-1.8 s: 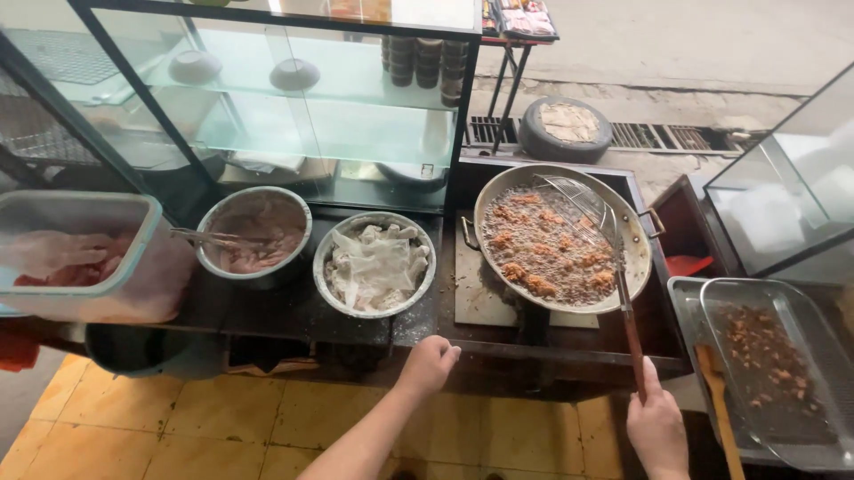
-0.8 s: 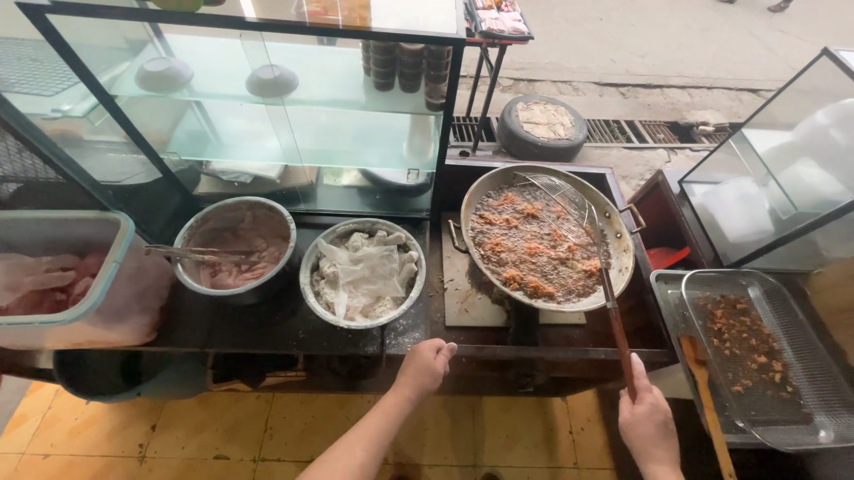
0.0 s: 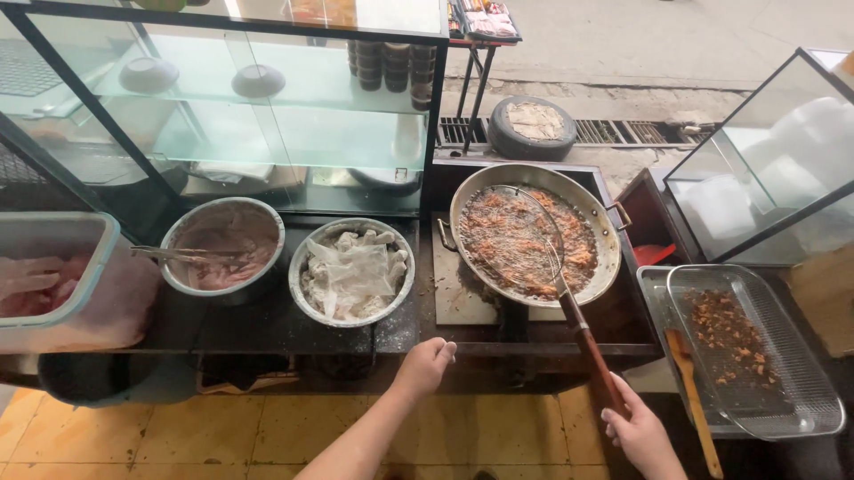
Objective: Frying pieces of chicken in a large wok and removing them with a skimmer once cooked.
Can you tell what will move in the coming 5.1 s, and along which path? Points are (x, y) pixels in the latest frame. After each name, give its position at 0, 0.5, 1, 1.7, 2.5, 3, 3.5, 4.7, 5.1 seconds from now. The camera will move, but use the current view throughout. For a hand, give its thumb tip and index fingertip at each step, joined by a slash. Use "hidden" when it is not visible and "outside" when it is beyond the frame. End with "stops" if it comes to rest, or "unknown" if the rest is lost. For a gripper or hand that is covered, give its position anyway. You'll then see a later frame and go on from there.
wire skimmer with wooden handle: (560, 284) (609, 291) (641, 275) (632, 242) (612, 243) (593, 262) (601, 266) (589, 262) (642, 234)
left hand: (450, 347)/(446, 364) (457, 350)/(452, 366) (460, 356)/(453, 370) (483, 351)/(479, 365) (486, 351)/(482, 365) (506, 350)/(501, 361) stops
right hand: (607, 418)/(609, 377) (650, 426)/(654, 386) (637, 382)/(648, 348) (652, 345)/(658, 311) (639, 334)/(640, 300) (641, 370)/(636, 335) (669, 375)/(658, 336) (668, 373)/(656, 331) (680, 332)/(675, 298)

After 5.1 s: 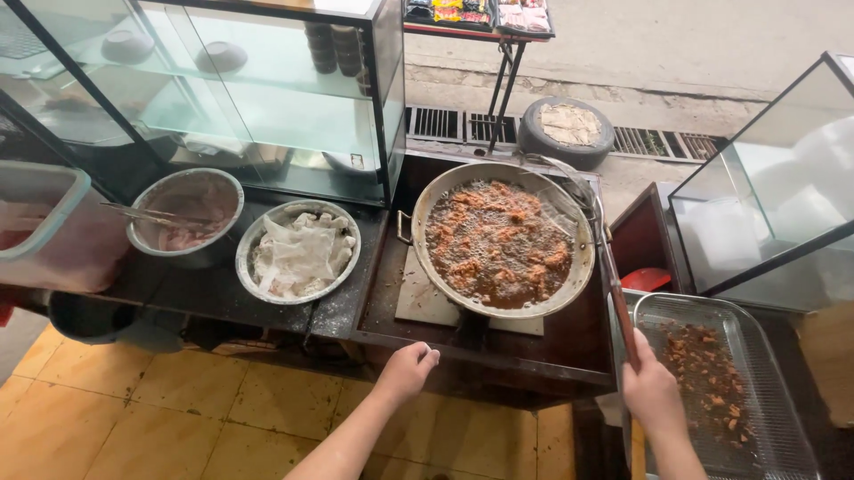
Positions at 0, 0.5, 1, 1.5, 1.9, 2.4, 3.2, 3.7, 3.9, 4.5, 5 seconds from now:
wire skimmer with wooden handle: (607, 253) (572, 258) (587, 265) (592, 282) (532, 278) (523, 278) (495, 271) (507, 276) (521, 282) (513, 313) (500, 324)
clump of fried chicken pieces: hidden hidden hidden hidden hidden hidden (466, 216) (487, 220) (510, 226) (515, 248) (503, 261)
left hand: (434, 356)/(428, 367) (425, 353)/(421, 365) (431, 348)/(423, 358) (418, 328)/(410, 339) (407, 324)/(401, 333) (397, 324)/(390, 333) (410, 332)/(402, 342) (449, 358)/(442, 367) (480, 374)/(474, 378) (511, 411)/(507, 403) (492, 421)/(492, 417)
right hand: (628, 368)/(633, 329) (593, 340)/(597, 305) (593, 364)/(604, 329) (578, 389)/(602, 357) (508, 359)/(513, 337) (507, 348)/(512, 333) (493, 336)/(491, 324) (502, 345)/(499, 331) (517, 359)/(514, 345) (508, 410)/(494, 391) (480, 421)/(474, 399)

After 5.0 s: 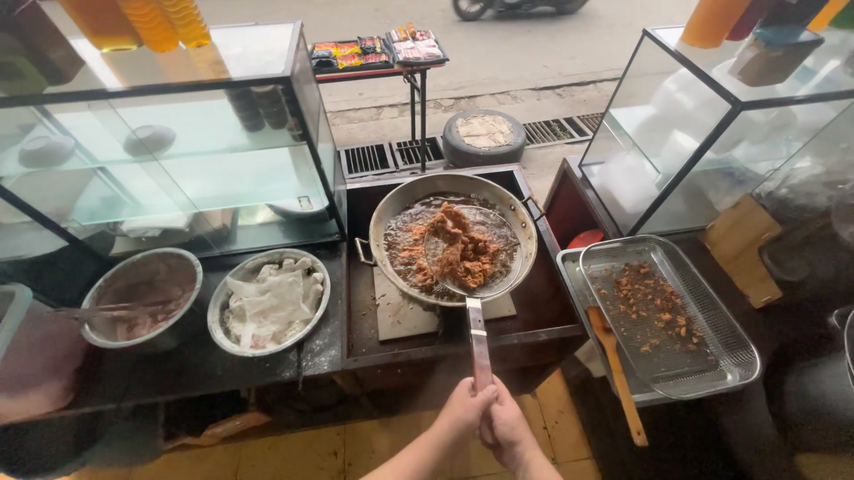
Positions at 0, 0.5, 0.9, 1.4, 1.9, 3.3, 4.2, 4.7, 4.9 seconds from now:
wire skimmer with wooden handle: (474, 304) (489, 259) (493, 243) (484, 295) (486, 305) (485, 300) (493, 303) (483, 307) (478, 308)
clump of fried chicken pieces: (460, 249) (469, 200) (466, 182) (470, 235) (461, 248) (458, 250) (477, 251) (462, 253) (461, 254)
left hand: (492, 391)/(491, 389) (519, 318)/(526, 327) (539, 303)/(538, 317) (505, 378)/(511, 379) (474, 393)/(485, 400) (456, 388)/(454, 404) (526, 385)/(526, 381) (517, 387)/(512, 383) (508, 389)/(508, 389)
right hand: (481, 393)/(471, 377) (516, 319)/(499, 319) (543, 303)/(528, 305) (498, 383)/(484, 367) (509, 400)/(501, 375) (522, 398)/(515, 375) (518, 392)/(502, 376) (511, 392)/(497, 373) (502, 392)/(489, 376)

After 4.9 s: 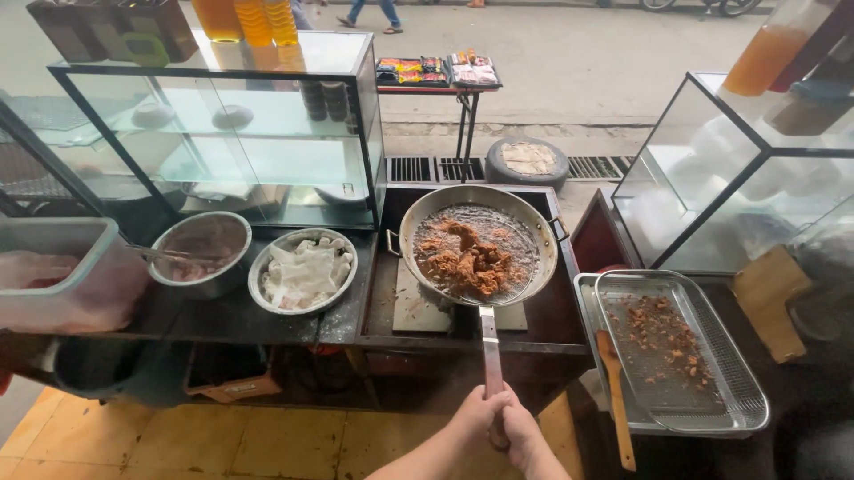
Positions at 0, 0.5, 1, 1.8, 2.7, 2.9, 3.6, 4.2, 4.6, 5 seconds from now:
wire skimmer with wooden handle: (487, 313) (478, 314) (479, 300) (494, 296) (728, 358) (734, 356) (751, 381) (747, 348) (628, 274) (544, 252)
clump of fried chicken pieces: (478, 260) (478, 262) (476, 247) (489, 243) (688, 304) (683, 305) (668, 316) (668, 342) stops
left hand: (504, 395)/(504, 397) (489, 397)/(490, 397) (491, 364)/(493, 371) (506, 361)/(508, 371) (642, 424)/(617, 411) (647, 446)/(638, 392) (629, 453)/(638, 408) (617, 432)/(618, 387) (567, 397)/(561, 367) (481, 370)/(480, 347)
right hand: (497, 397)/(488, 381) (481, 399)/(472, 382) (487, 370)/(476, 370) (504, 370)/(494, 370) outside/(746, 444) outside/(782, 452) outside/(808, 463) outside/(803, 450) (665, 387)/(668, 347) (565, 325)/(567, 295)

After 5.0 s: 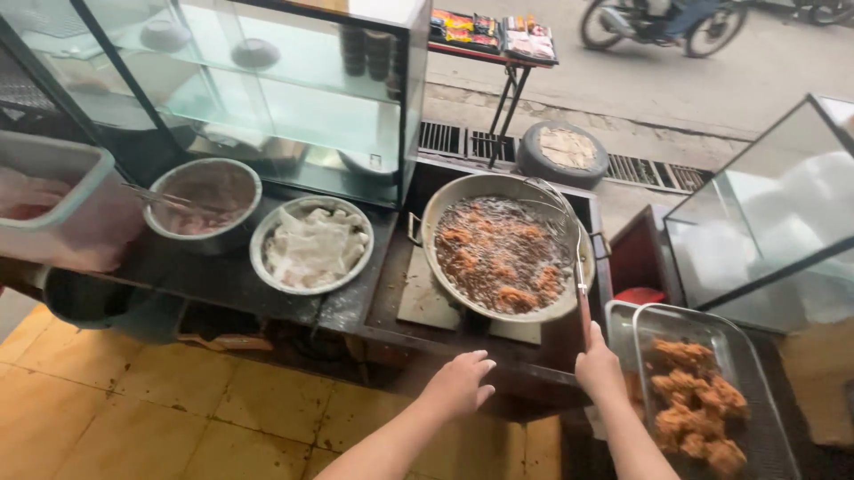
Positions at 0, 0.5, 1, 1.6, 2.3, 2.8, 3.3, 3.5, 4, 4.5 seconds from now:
wire skimmer with wooden handle: (580, 273) (595, 283) (521, 303) (516, 278) (503, 275) (502, 273) (496, 264) (520, 279) (525, 296) (505, 292)
batch of fried chicken pieces with drumstick: (498, 260) (498, 260) (490, 258) (485, 249) (475, 246) (478, 241) (484, 235) (503, 238) (501, 254) (483, 249)
left hand: (488, 391)/(490, 365) (479, 364)/(484, 343) (480, 368)/(485, 348) (459, 360)/(462, 343) (491, 362)/(493, 345) (472, 360)/(473, 344) (455, 349)/(459, 336) (450, 352)/(454, 340) (432, 355)/(437, 344) (428, 355)/(432, 343)
right hand: (588, 359)/(595, 325) (595, 373)/(612, 341) (502, 370)/(503, 360) (523, 351)/(520, 336) (522, 333)/(514, 322) (503, 329)/(501, 322) (513, 321)/(506, 316) (528, 338)/(523, 332) (545, 373)/(540, 356) (523, 364)/(517, 350)

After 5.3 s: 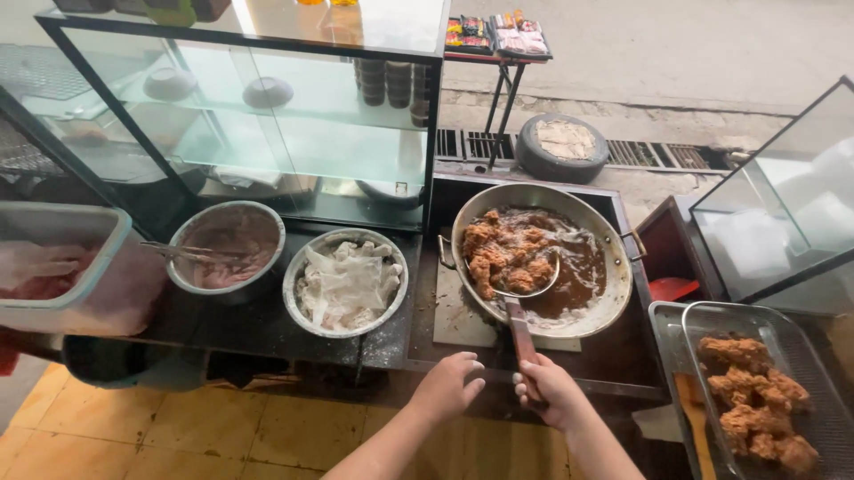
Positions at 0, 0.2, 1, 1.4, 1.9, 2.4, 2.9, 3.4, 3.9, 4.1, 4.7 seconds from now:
wire skimmer with wooden handle: (512, 304) (517, 308) (514, 311) (510, 312) (514, 312) (554, 323) (559, 326) stops
batch of fried chicken pieces with drumstick: (506, 256) (509, 262) (511, 260) (509, 259) (517, 258) (559, 269) stops
left hand: (479, 385)/(480, 370) (468, 383)/(470, 368) (475, 376)/(477, 363) (484, 382)/(487, 369) (509, 376)/(514, 383) (566, 410)/(569, 412) (570, 427)/(572, 420) (576, 429)/(579, 425) (575, 431)/(574, 426) (576, 434)/(573, 426) (573, 435)/(567, 423)
right hand: (525, 363)/(521, 360) (521, 370)/(521, 367) (526, 374)/(521, 373) (519, 375)/(517, 375) (524, 380)/(516, 372) (560, 409)/(547, 390) (574, 427)/(562, 398) (578, 429)/(566, 399) (578, 434)/(565, 404) (577, 436)/(569, 404) (570, 436)/(560, 408)

